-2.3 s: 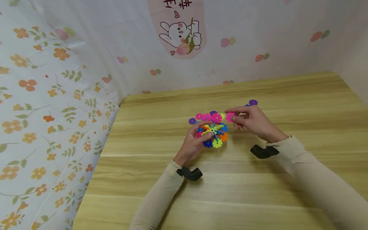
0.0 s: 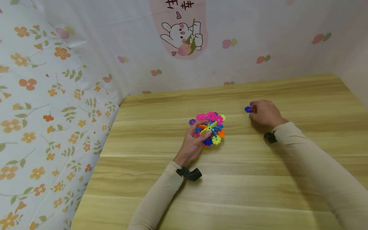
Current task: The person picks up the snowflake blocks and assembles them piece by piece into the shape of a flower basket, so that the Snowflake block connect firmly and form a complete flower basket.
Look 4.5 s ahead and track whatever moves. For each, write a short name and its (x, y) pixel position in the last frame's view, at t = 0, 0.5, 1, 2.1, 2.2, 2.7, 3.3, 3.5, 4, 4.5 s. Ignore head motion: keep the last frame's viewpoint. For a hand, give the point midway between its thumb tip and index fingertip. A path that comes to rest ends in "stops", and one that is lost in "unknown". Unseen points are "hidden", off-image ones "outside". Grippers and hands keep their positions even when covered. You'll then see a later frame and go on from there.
multicolored snowflake block basket: (210, 130) (209, 130) (210, 129) (208, 123) (208, 123) (209, 126) (209, 122) stops
pink snowflake block: (219, 119) (220, 121) (219, 118) (216, 112) (216, 112) (216, 116) (216, 111) stops
dark blue snowflake block: (248, 109) (247, 110) (246, 114) (222, 117) (222, 117) (221, 119) (222, 119) (227, 117) stops
right hand: (254, 113) (250, 112) (247, 116) (223, 117) (223, 117) (223, 122) (227, 116) (231, 115) (227, 114) (227, 115)

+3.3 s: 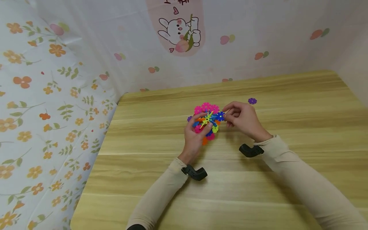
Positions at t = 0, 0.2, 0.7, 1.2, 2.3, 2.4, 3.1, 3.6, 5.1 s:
multicolored snowflake block basket: (207, 119) (204, 119) (207, 118) (206, 117) (208, 116) (208, 116) (210, 119) (220, 119) (212, 128)
pink snowflake block: (214, 109) (212, 108) (214, 107) (214, 106) (215, 105) (215, 105) (217, 109) (222, 106) (210, 115)
dark blue snowflake block: (221, 116) (224, 114) (222, 113) (222, 113) (221, 112) (221, 112) (222, 116) (231, 110) (218, 116)
left hand: (211, 119) (210, 118) (211, 117) (210, 117) (211, 116) (211, 116) (214, 119) (213, 116) (213, 127)
right hand: (226, 114) (230, 112) (226, 111) (225, 112) (224, 112) (224, 112) (224, 115) (231, 107) (254, 108)

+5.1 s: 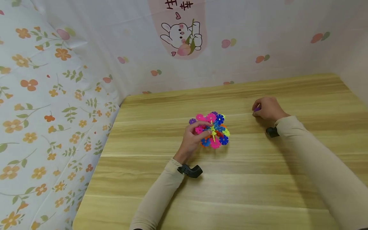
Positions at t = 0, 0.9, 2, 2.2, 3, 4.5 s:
multicolored snowflake block basket: (213, 131) (215, 132) (215, 133) (214, 132) (216, 134) (206, 129)
pink snowflake block: (211, 118) (213, 119) (212, 120) (212, 120) (214, 122) (200, 117)
dark blue snowflake block: (219, 119) (223, 121) (221, 121) (220, 121) (223, 122) (210, 116)
purple snowflake block: (257, 109) (234, 128) (230, 127) (230, 128) (230, 129) (216, 121)
left hand: (214, 130) (214, 132) (212, 124) (212, 124) (217, 128) (198, 123)
right hand: (255, 111) (230, 130) (231, 126) (231, 126) (232, 127) (227, 121)

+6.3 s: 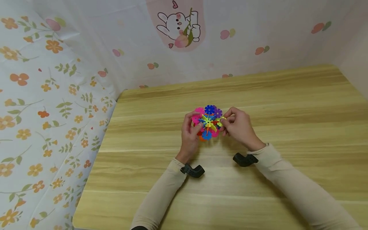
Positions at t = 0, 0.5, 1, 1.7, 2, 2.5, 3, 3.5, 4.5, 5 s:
multicolored snowflake block basket: (208, 123) (210, 125) (202, 130) (204, 126) (203, 125) (203, 124) (203, 124) (204, 124) (202, 120) (201, 118)
pink snowflake block: (200, 112) (199, 120) (189, 127) (191, 125) (190, 123) (191, 123) (191, 122) (192, 123) (190, 119) (190, 118)
dark blue snowflake block: (209, 110) (204, 114) (192, 117) (193, 117) (193, 116) (194, 114) (195, 113) (195, 114) (193, 109) (192, 110)
purple snowflake block: (218, 113) (212, 112) (200, 117) (202, 114) (201, 112) (202, 111) (202, 111) (203, 111) (199, 107) (198, 107)
yellow snowflake block: (221, 120) (221, 117) (210, 119) (210, 115) (210, 113) (211, 113) (211, 112) (212, 113) (208, 108) (206, 106)
purple snowflake block: (213, 108) (213, 108) (213, 108) (219, 113) (220, 114) (224, 119) (220, 119) (218, 122) (214, 114) (213, 111)
left hand: (203, 118) (202, 119) (198, 127) (200, 125) (199, 122) (200, 120) (201, 120) (202, 120) (200, 115) (199, 114)
right hand: (225, 119) (222, 113) (218, 109) (221, 109) (223, 113) (226, 120) (222, 119) (222, 119) (224, 122) (226, 128)

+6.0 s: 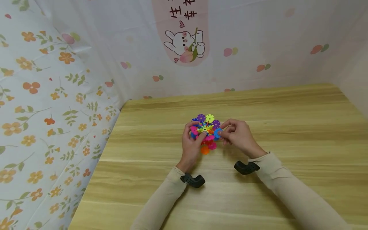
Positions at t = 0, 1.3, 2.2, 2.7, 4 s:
multicolored snowflake block basket: (205, 130) (210, 131) (227, 134) (229, 134) hidden
pink snowflake block: (194, 130) (198, 128) (215, 129) (218, 128) hidden
dark blue snowflake block: (195, 121) (204, 124) (219, 124) (222, 123) hidden
purple snowflake block: (201, 118) (210, 121) (228, 122) (231, 121) hidden
yellow snowflake block: (210, 119) (218, 121) (237, 126) (239, 125) hidden
purple snowflake block: (216, 123) (222, 125) (241, 133) (243, 133) hidden
light blue snowflake block: (218, 134) (220, 136) (234, 140) (238, 140) hidden
left hand: (204, 127) (206, 125) (224, 133) (224, 131) (197, 138)
right hand: (221, 131) (225, 128) (236, 131) (239, 131) unknown

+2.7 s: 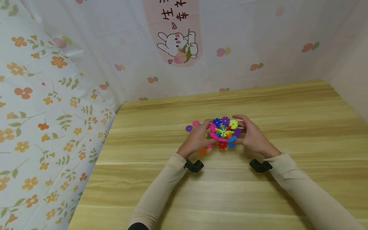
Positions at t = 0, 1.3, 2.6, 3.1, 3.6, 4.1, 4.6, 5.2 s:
multicolored snowflake block basket: (224, 133) hidden (233, 120) stops
pink snowflake block: (213, 128) hidden (223, 117) stops
dark blue snowflake block: (217, 122) hidden (225, 112) stops
purple snowflake block: (225, 121) hidden (232, 109) stops
yellow snowflake block: (233, 124) hidden (240, 111) stops
purple snowflake block: (237, 132) hidden (245, 117) stops
purple snowflake block: hidden (191, 146) (208, 142) (207, 141) (204, 142) (188, 134) (194, 135) (197, 138)
pink snowflake block: (209, 146) (209, 146) (214, 139) (212, 141) (209, 143) (194, 134) (199, 137) (202, 140)
orange snowflake block: (202, 151) (202, 151) (202, 151) (202, 151) (202, 151) (202, 151) (203, 148) (209, 141)
left hand: (219, 130) (192, 138) (211, 141) (210, 140) (208, 143) (194, 135) (198, 136) (201, 138)

